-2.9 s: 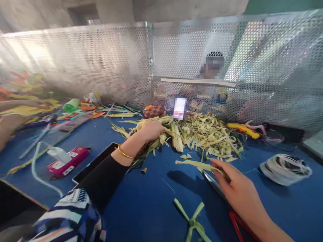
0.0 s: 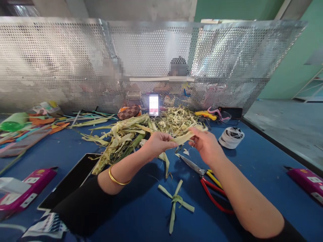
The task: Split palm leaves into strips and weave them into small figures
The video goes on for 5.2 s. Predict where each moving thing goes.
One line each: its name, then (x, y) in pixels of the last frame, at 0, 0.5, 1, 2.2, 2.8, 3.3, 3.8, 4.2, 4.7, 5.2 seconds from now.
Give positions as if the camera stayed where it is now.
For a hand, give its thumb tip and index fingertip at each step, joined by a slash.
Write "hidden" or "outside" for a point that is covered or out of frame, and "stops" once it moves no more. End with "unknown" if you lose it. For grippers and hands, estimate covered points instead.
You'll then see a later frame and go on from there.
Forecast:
pale yellow-green leaf strip: (183, 138) (169, 137) (143, 130) hidden hidden hidden hidden hidden hidden hidden
wide pale leaf strip: hidden hidden hidden (147, 126) (169, 124) (188, 136) (194, 133) (201, 127) (194, 118) (183, 131)
left hand: (181, 145)/(171, 148) (156, 139)/(154, 140) (137, 137)/(138, 138) (142, 125)/(146, 121) (170, 121)/(169, 122) (190, 141)/(187, 140) (186, 137)/(185, 142) (174, 131)/(173, 135) (167, 115)/(166, 122) (183, 125)/(178, 130)
right hand: (189, 130)/(189, 131) (182, 135)/(186, 135) (167, 154)/(162, 157) (164, 160)/(162, 160) (175, 141)/(174, 142) (189, 131)/(190, 134) (202, 125)/(204, 128) (214, 121)/(216, 124) (205, 124)/(208, 125) (185, 132)/(187, 137)

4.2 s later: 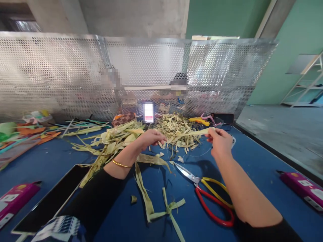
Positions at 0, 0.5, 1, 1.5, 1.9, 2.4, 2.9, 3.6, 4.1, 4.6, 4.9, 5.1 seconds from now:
wide pale leaf strip: (194, 133) (186, 125) (176, 139) (176, 137) (177, 140) (174, 144) (195, 137) (186, 137) (187, 141) (185, 139) (181, 138) (177, 141)
left hand: (167, 138)/(167, 142) (160, 122)/(160, 129) (176, 133)/(171, 138) (179, 135)/(175, 139) (178, 135)/(171, 138) (177, 136)/(174, 135) (167, 135)/(167, 136) (183, 147)/(184, 152) (185, 148)/(182, 152) (179, 143)/(169, 149) (172, 140)/(166, 147) (172, 134)/(169, 142)
right hand: (206, 128)/(208, 131) (198, 131)/(200, 131) (177, 139)/(180, 144) (175, 142)/(178, 147) (177, 140)/(178, 143) (179, 139)/(178, 142) (197, 129)/(198, 135) (178, 140)/(180, 141) (190, 133)/(194, 138) (193, 132)/(197, 134) (192, 132)/(194, 133) (186, 135)/(187, 137)

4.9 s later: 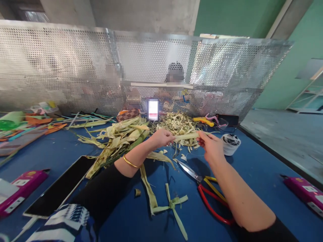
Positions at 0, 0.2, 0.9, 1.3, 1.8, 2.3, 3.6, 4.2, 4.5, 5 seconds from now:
scissors with red and yellow handles: (199, 179) (199, 179) (199, 179) (200, 180) (202, 159) (189, 144) (193, 141) stops
wide pale leaf strip: (186, 136) (182, 139) (190, 140) (178, 134) (176, 132) (174, 133) (176, 133) (188, 138) (193, 139) (189, 135)
left hand: (177, 138)/(171, 144) (177, 132)/(174, 139) (180, 142)/(178, 145) (175, 135)/(173, 138) (171, 130)/(170, 133) (172, 132)/(171, 135) (176, 132)/(175, 137) (189, 144)/(186, 145) (189, 145)/(188, 147) (180, 138)/(179, 139)
right hand: (198, 131)/(199, 132) (191, 133)/(192, 136) (200, 131)/(202, 132) (216, 196)/(205, 178) (206, 178)/(199, 159) (188, 149)/(187, 147) (196, 145)/(196, 139) (187, 136)/(189, 139) (198, 131)/(200, 132) (198, 131)/(195, 131)

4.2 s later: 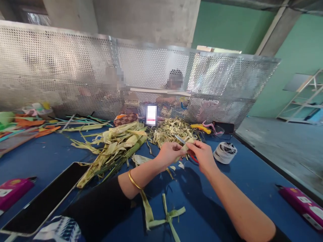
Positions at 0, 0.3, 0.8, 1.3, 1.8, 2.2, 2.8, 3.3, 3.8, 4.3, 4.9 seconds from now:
scissors with red and yellow handles: (188, 147) (188, 147) (188, 147) (188, 147) (188, 147) (190, 145) (187, 148) (185, 149) (189, 147) (193, 154) (193, 154)
wide pale leaf strip: (187, 146) (191, 146) (187, 143) (174, 147) (167, 149) (170, 141) (167, 137) (169, 139) (175, 146) (184, 155) (191, 154)
left hand: (187, 152)/(184, 153) (187, 152)/(187, 155) (179, 145)/(177, 146) (178, 142)/(176, 144) (174, 138)/(172, 142) (172, 141)/(173, 143) (167, 137)/(168, 140) (171, 138)/(170, 143) unknown
right hand: (185, 143)/(187, 147) (197, 138)/(198, 140) (196, 138)/(194, 139) (177, 159)/(172, 157) (185, 152)/(182, 147) (201, 156)/(193, 144) (184, 156)/(183, 147) (183, 154)/(181, 151) (191, 153)/(191, 146) (189, 143)/(188, 146) (195, 140)/(194, 143)

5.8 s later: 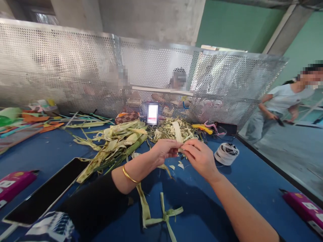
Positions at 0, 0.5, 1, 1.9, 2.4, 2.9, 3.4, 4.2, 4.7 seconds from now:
wide pale leaf strip: (178, 133) (185, 132) (189, 132) (185, 132) (186, 133) (181, 136) (179, 136) (185, 136) (183, 133)
right hand: (184, 150)/(180, 149) (185, 146)/(186, 150) (186, 147)/(187, 151) (186, 147)/(187, 147) (186, 147)/(187, 143) (186, 147)/(188, 146) (187, 145)/(186, 148) (188, 146)/(191, 144) (188, 144)/(189, 145)

